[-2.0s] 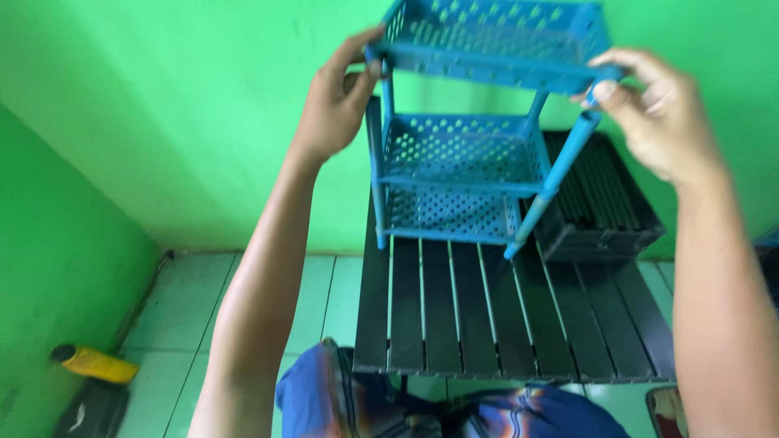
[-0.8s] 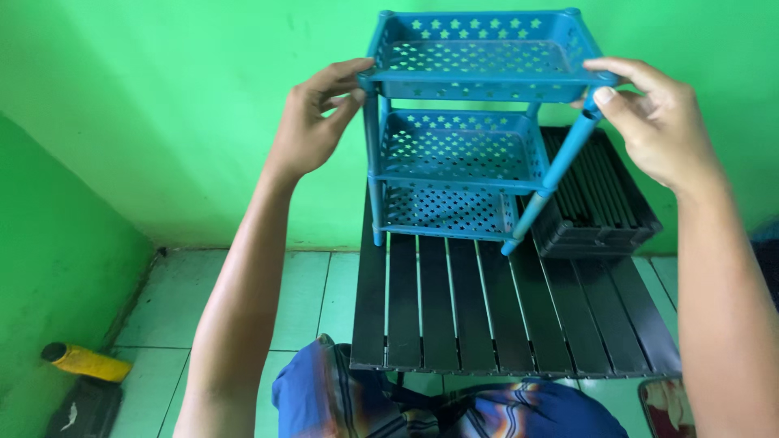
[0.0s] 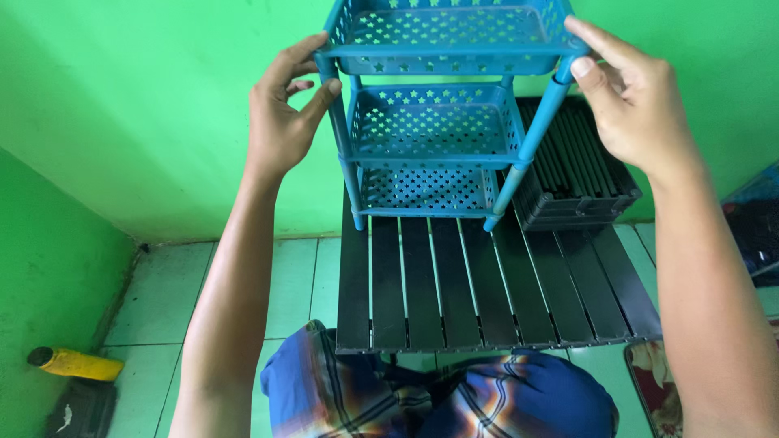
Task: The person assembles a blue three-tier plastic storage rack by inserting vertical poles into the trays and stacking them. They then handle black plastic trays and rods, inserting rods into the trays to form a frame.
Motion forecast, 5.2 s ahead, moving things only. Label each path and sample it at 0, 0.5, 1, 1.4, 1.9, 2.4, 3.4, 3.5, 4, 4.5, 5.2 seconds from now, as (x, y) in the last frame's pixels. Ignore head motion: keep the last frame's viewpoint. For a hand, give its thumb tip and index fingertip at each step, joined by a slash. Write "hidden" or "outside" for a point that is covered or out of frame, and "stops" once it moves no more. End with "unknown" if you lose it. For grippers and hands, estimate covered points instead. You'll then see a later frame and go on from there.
blue perforated plastic tray: (448, 27) (458, 34) (450, 32) (449, 31) (448, 34) (445, 36) (432, 36) (436, 37) (433, 41) (438, 42) (469, 48)
blue tiered plastic rack: (435, 129) (438, 137) (436, 133) (435, 133) (435, 132) (432, 133) (447, 136) (449, 136) (454, 145) (442, 146) (458, 147)
left hand: (339, 86)/(323, 37) (356, 85)/(332, 47) (344, 69)/(325, 42) (342, 71)/(324, 45) (338, 70)/(322, 47) (337, 69)/(319, 45) (542, 72)/(572, 26) (536, 70)/(570, 36) (527, 79)/(562, 50) (498, 117)/(502, 78) (505, 126)/(491, 82)
right hand: (572, 68)/(574, 27) (546, 104)/(593, 32) (544, 96)/(582, 41) (571, 68)/(575, 36) (574, 69)/(572, 37) (545, 99)/(570, 37) (548, 98)/(604, 30) (549, 101)/(602, 35) (554, 118)/(590, 68) (547, 64)/(555, 24) (608, 49)/(554, 68)

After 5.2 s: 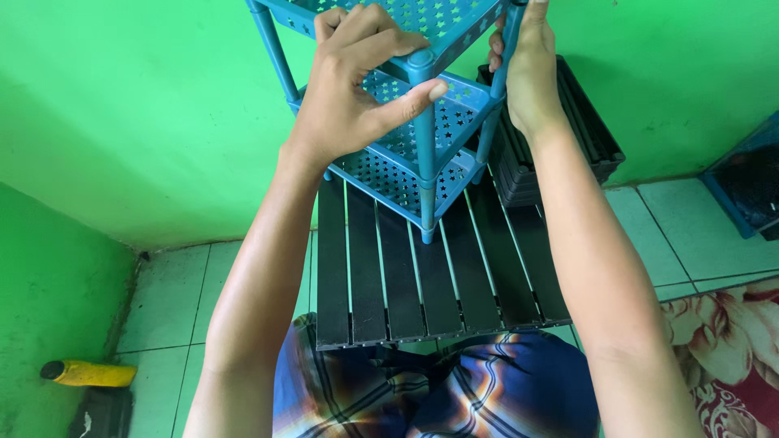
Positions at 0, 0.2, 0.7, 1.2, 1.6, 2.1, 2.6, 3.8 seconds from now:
blue perforated plastic tray: (402, 17) (403, 18) (402, 17) (404, 22) (419, 28) (385, 19) (404, 20) (398, 15)
blue tiered plastic rack: (408, 124) (408, 124) (402, 125) (404, 128) (406, 119) (386, 110) (412, 114) (399, 112)
left hand: (437, 97)/(417, 51) (433, 97)/(420, 50) (436, 92)/(424, 48) (442, 100)/(429, 47) (284, 16)/outside (268, 60)/(241, 22) (354, 137)/(318, 76) (267, 49)/(282, 25)
right hand: (548, 2)/(501, 29) (544, 3)/(503, 32) (544, 3)/(509, 17) outside/(508, 36) (596, 26)/(557, 9) (474, 101)/(482, 90) (528, 60)/(539, 26) (342, 146)/(339, 144)

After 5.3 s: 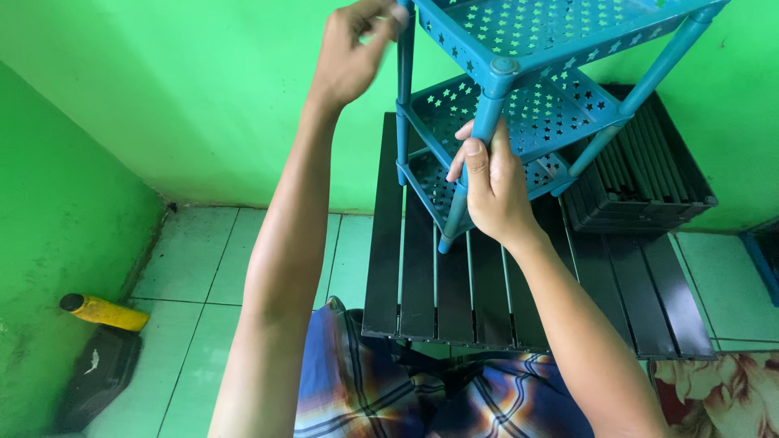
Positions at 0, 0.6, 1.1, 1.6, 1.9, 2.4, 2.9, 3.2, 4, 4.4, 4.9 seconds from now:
blue perforated plastic tray: (554, 27) (526, 20) (534, 29) (548, 31) (547, 32) (541, 38) (540, 31) (542, 33) (521, 28) (484, 27) (523, 26)
blue tiered plastic rack: (517, 119) (494, 109) (498, 116) (517, 119) (516, 119) (504, 117) (512, 117) (509, 118) (490, 129) (479, 123) (502, 124)
left hand: (400, 13)/(401, 17) outside/(415, 38) (423, 2)/(438, 77) (453, 15)/(446, 100) (452, 11)/(436, 92) (441, 21)/(428, 93) (442, 13)/(430, 93) (440, 11)/(429, 89) (448, 165)/(426, 147) (508, 163)/(491, 139) (404, 127)/(417, 125)
right hand: (471, 139)/(461, 134) (527, 123)/(501, 133) (631, 90)/(567, 129) (672, 40)/(605, 116) (670, 44)/(607, 116) (669, 46)/(605, 121) (662, 35)/(606, 113) (662, 35)/(606, 106) (584, 112)/(567, 111) (537, 146)/(525, 136) (704, 79)/(611, 95)

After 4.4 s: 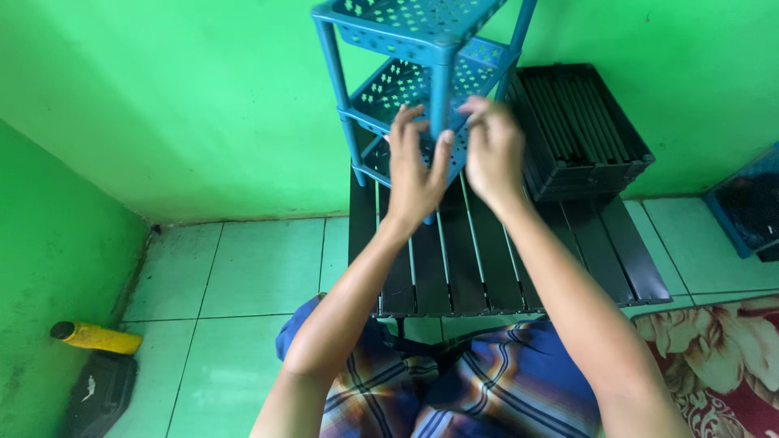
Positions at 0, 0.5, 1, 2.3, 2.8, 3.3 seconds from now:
blue perforated plastic tray: (416, 19) (451, 15) (448, 20) (486, 18) (483, 19) (478, 16)
blue tiered plastic rack: (420, 103) (440, 102) (438, 98) (462, 97) (467, 103) (460, 96)
left hand: (451, 136)/(434, 117) (357, 115)/(370, 113) (313, 19)/(352, 66) (373, 9)/(346, 6) (460, 63)/(439, 6) (396, 24)/(384, 15)
right hand: (478, 120)/(467, 112) (599, 43)/(535, 68) (597, 4)/(553, 80) (539, 73)/(484, 90) (626, 17)/(609, 8) (593, 1)/(542, 73)

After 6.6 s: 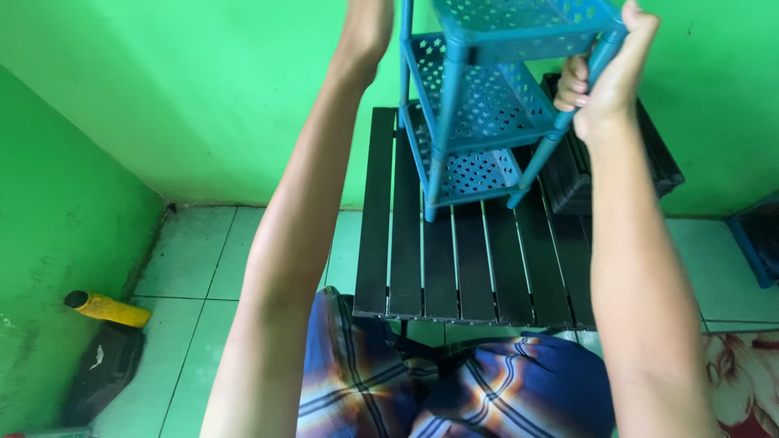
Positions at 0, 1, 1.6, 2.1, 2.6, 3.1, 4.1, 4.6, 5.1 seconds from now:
blue perforated plastic tray: (526, 22) (486, 27) (514, 17) (507, 24) hidden hidden hidden hidden hidden
blue tiered plastic rack: (484, 107) (469, 107) (482, 98) (476, 98) (473, 101) (482, 95) (466, 72) (456, 63) (453, 63)
left hand: outside (363, 41)/(350, 18) outside/(390, 32) (362, 1)/(385, 35) (372, 14)/(372, 52) (357, 11)/(389, 38) (393, 146)/(381, 132) (387, 133)/(376, 120) (396, 141)/(363, 123)
right hand: (644, 11)/(595, 79) (630, 9)/(601, 29) (666, 17)/(597, 61) (673, 32)/(607, 100) (661, 39)/(609, 101) (657, 56)/(596, 99) (512, 155)/(526, 148) (504, 145)/(520, 130) (500, 149)/(520, 133)

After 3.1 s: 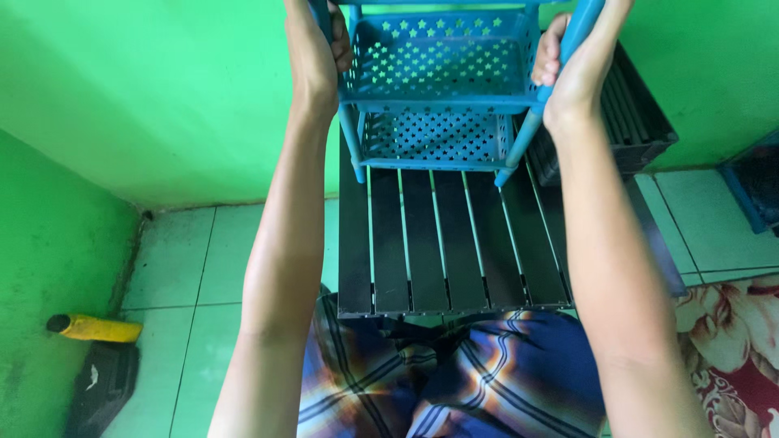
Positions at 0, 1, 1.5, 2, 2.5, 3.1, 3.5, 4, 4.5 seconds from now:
blue tiered plastic rack: (441, 73) (424, 48) (412, 38) (409, 39) (413, 45) stops
stack of black trays with rods: (621, 116) (621, 116) (621, 116) (621, 116) (621, 116) (621, 116) (602, 104) (595, 117) (593, 128)
left hand: outside/(333, 20) (358, 138)/(345, 123) (351, 124)/(338, 110) (361, 131)/(324, 115) (438, 198)/(406, 167) (547, 184)/(527, 144) (570, 191)/(537, 129) (555, 186)/(517, 136) (513, 199)/(515, 150)
right hand: (626, 7)/(565, 62) (486, 131)/(500, 121) (476, 121)/(491, 102) (472, 125)/(492, 105) (472, 195)/(490, 170) (705, 161)/(691, 176) (677, 150)/(654, 153) (650, 164)/(649, 152) (655, 171)/(624, 185)

